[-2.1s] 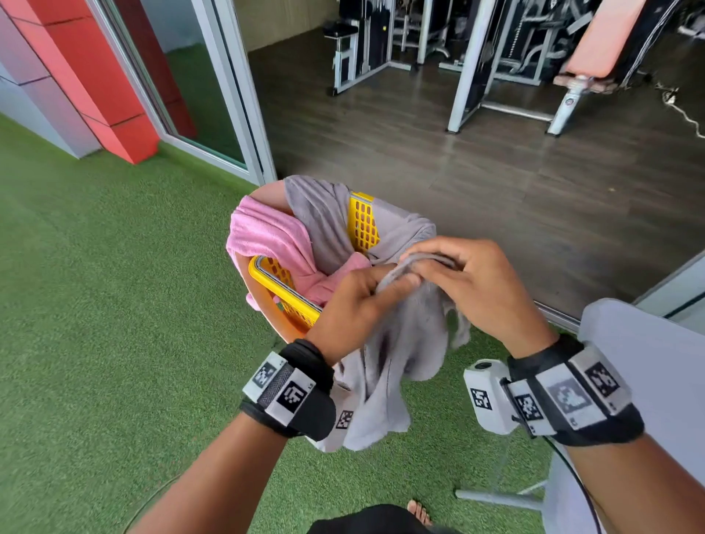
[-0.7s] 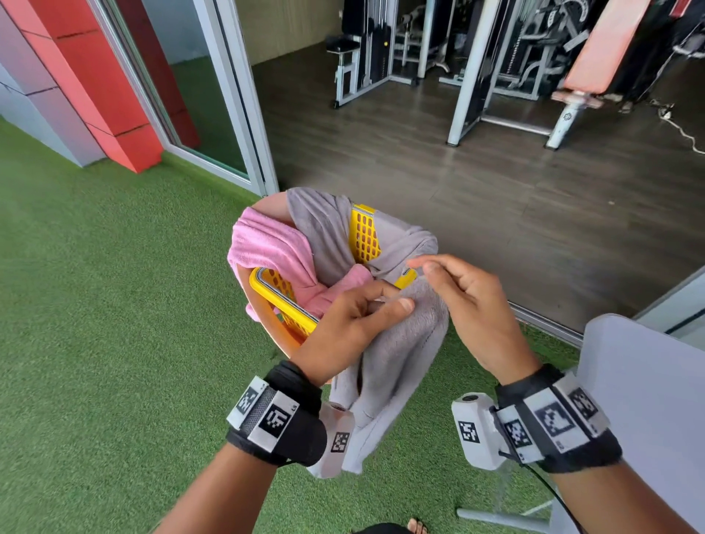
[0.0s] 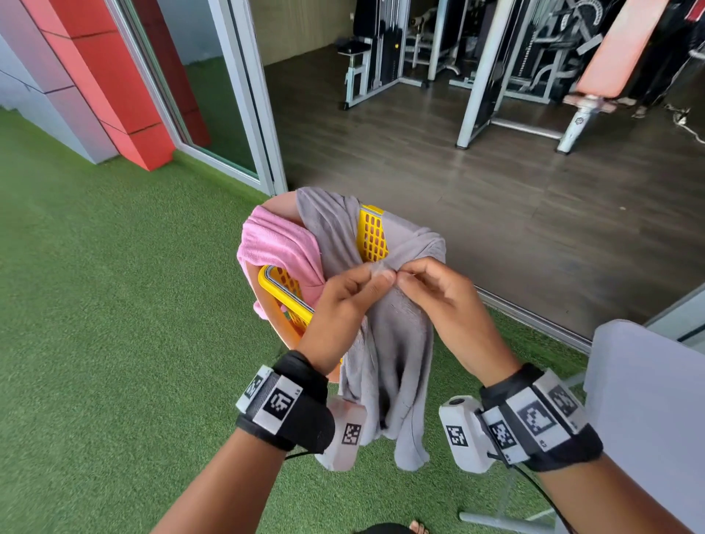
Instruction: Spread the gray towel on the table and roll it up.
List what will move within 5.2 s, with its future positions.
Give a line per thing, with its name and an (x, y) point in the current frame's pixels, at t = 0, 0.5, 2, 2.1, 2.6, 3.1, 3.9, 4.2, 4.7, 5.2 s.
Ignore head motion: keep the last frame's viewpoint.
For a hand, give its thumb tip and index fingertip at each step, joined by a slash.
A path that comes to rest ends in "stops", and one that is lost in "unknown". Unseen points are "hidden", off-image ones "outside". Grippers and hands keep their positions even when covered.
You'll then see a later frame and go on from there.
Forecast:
gray towel: (393, 355) (395, 357) (399, 349) (394, 347) (398, 349) (387, 348) (350, 358) (359, 347) (355, 365) (356, 382)
left hand: (394, 272)/(394, 296) (414, 295)/(393, 311) (405, 278)/(391, 294) (391, 263)/(373, 286) (398, 292)/(399, 291) (388, 303)/(389, 295) (358, 311)/(368, 315) (330, 329)/(330, 332) (307, 380)/(305, 387) (318, 382)/(315, 393)
right hand: (400, 279)/(393, 280) (406, 266)/(400, 252) (397, 265)/(407, 254) (395, 292)/(395, 282) (402, 285)/(398, 287) (392, 292)/(386, 293) (360, 313)/(369, 303) (388, 325)/(393, 317) (374, 317)/(384, 307) (340, 344)/(369, 319)

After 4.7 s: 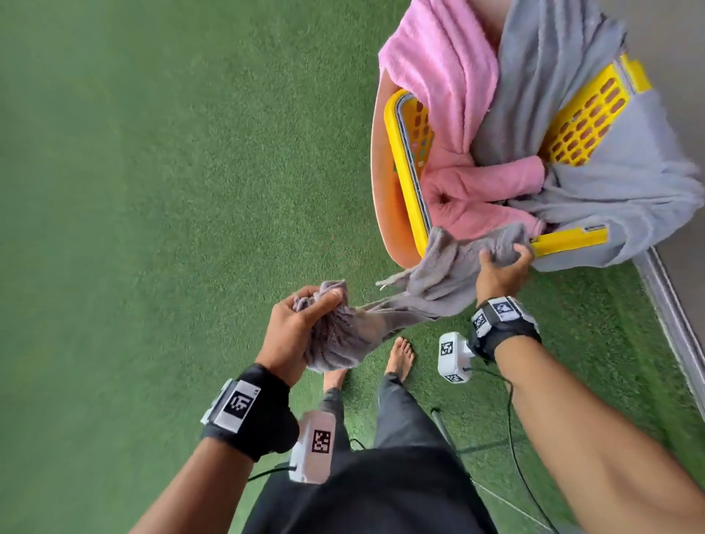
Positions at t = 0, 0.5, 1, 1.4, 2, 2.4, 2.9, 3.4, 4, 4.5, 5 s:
gray towel: (413, 299) (403, 316) (407, 314) (446, 384) outside outside outside (647, 530) outside outside outside
left hand: (340, 297)/(338, 298) (350, 308)/(347, 307) (371, 325)/(366, 323) (409, 398)/(406, 386) outside outside outside/(652, 417) (471, 464)/(479, 463) outside outside outside
right hand: (483, 252)/(507, 247) (421, 254)/(477, 247) (439, 270)/(452, 264) (507, 367)/(514, 367) outside outside outside outside outside outside outside

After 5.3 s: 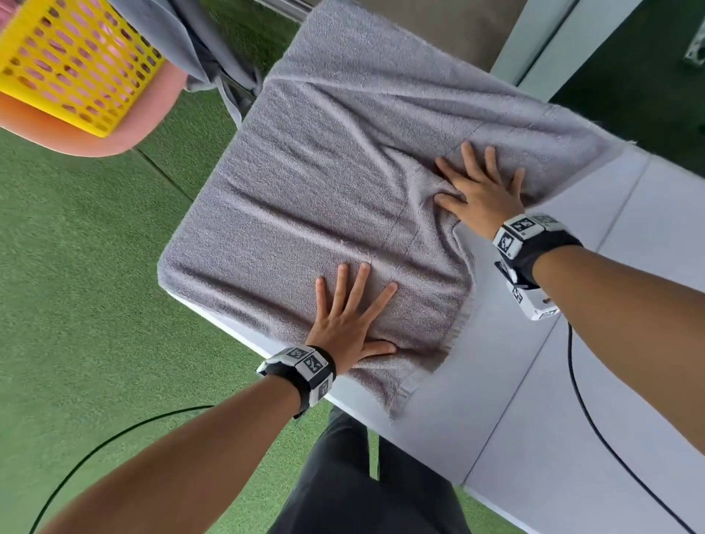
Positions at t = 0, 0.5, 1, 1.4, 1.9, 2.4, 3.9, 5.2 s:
gray towel: (347, 193) (376, 215) (455, 255) (505, 281) (543, 295) (520, 284) (525, 317) (441, 276)
left hand: (396, 347)/(389, 281) (476, 389)/(466, 316) outside/(694, 433) outside (602, 493)/(607, 491) (508, 478)/(520, 466) (278, 360)/(288, 350) (137, 327)/(163, 317)
right hand: (434, 198)/(438, 162) (526, 235)/(519, 205) outside outside outside outside (438, 459)/(433, 447) (365, 479)/(357, 485)

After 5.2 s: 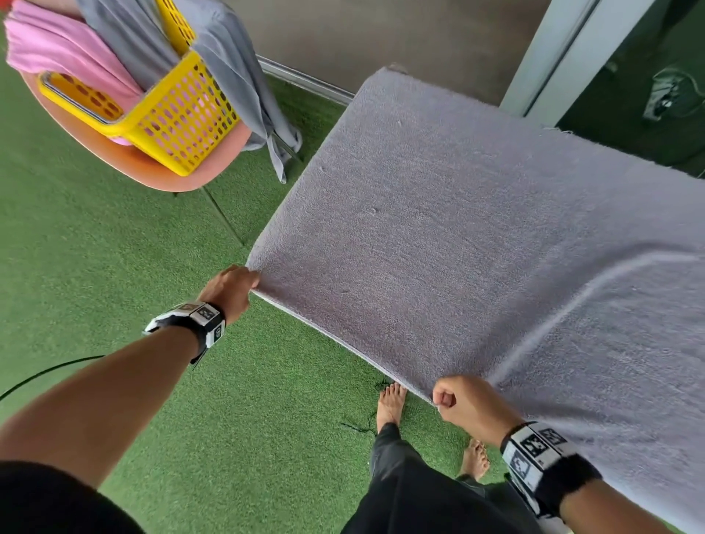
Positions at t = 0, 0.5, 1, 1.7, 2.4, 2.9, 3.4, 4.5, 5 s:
gray towel: (485, 248) outside outside outside outside outside hidden outside outside
left hand: (241, 293)/(260, 286) (306, 369)/(314, 364) unknown
right hand: (442, 411)/(437, 412) (520, 465)/(529, 478) unknown

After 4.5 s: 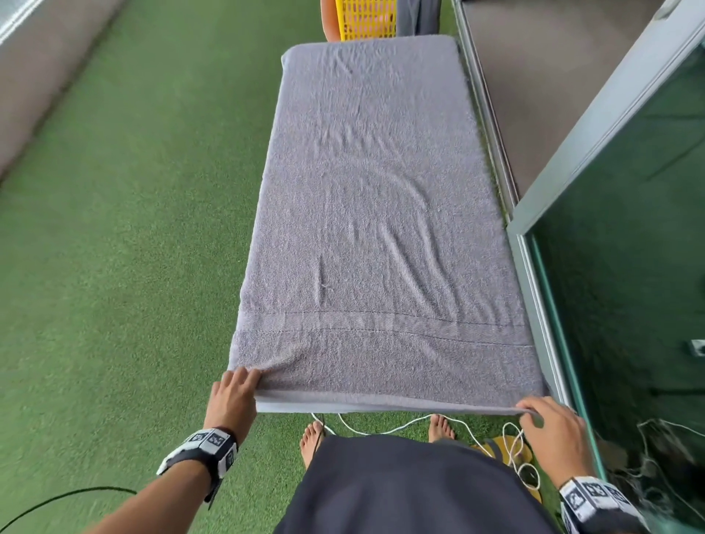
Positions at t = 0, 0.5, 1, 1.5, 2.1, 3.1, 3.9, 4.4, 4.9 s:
gray towel: (380, 215) (378, 212) (378, 210) (377, 209) (378, 207) stops
left hand: (238, 409)/(257, 386) (223, 426)/(241, 409) (201, 410)/(220, 398) (218, 391)/(219, 394) (263, 413)/(266, 393) (255, 395)/(257, 382) (247, 372)/(247, 363) (248, 378)/(257, 360) (251, 383)/(251, 369)
right hand: (524, 423)/(518, 414) (542, 396)/(533, 414) (537, 416)/(527, 416) (533, 393)/(528, 388) (519, 411)/(517, 392) (518, 409)/(513, 392) (520, 380)/(518, 371) (513, 378)/(503, 364) (513, 383)/(509, 373)

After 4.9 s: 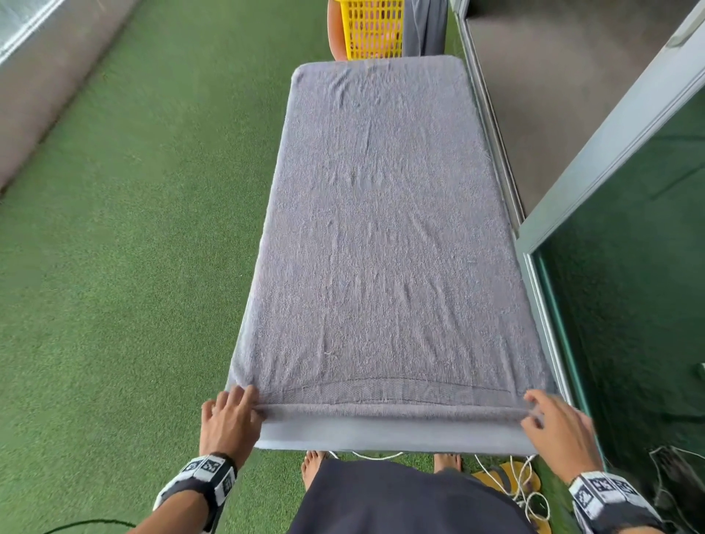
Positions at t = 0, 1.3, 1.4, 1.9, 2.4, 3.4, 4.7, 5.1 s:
left hand: (256, 419)/(256, 404) (255, 432)/(270, 406) (255, 426)/(268, 401) (264, 396)/(271, 389) (260, 419)/(274, 394) (260, 412)/(274, 388) (268, 407)/(277, 394) (269, 398)/(270, 385)
right hand: (530, 422)/(525, 412) (520, 436)/(510, 411) (522, 426)/(510, 401) (524, 405)/(518, 407) (519, 424)/(509, 400) (516, 409)/(503, 387) (505, 398)/(499, 384) (515, 404)/(509, 390)

